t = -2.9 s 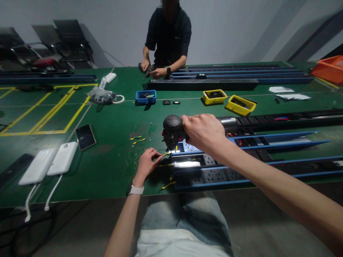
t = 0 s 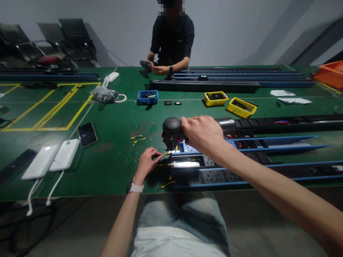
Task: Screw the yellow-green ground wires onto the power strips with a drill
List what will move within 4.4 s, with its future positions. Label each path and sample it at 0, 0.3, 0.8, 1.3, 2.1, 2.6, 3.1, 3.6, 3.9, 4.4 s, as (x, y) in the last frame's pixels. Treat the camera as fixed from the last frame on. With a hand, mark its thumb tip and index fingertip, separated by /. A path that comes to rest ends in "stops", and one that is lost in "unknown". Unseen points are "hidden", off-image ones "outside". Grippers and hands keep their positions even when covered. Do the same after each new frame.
black cordless drill: (177, 131) (178, 130) (178, 133) (179, 131) (219, 111) (227, 144) (224, 143) (224, 146) (231, 160) (237, 165)
small silver screw: (151, 140) (151, 140) (151, 140) (151, 140) (151, 140) (151, 140) (152, 141) (152, 136) (174, 154) (171, 169)
left hand: (163, 157)/(162, 157) (163, 157)/(162, 157) (162, 156)/(162, 157) (162, 156)/(162, 156) (162, 156)/(161, 157) (162, 155)/(162, 155) (152, 141)/(151, 141) (155, 140)/(152, 135) (173, 154)/(172, 149) (172, 162)/(171, 160)
right hand: (189, 130)/(187, 129) (189, 129)/(188, 128) (189, 130)/(187, 128) (189, 133)/(187, 126) (207, 130)/(213, 116) (218, 147)/(224, 155) (216, 145)/(221, 152) (216, 153)/(222, 161) (218, 169)/(226, 178) (223, 175)/(227, 173)

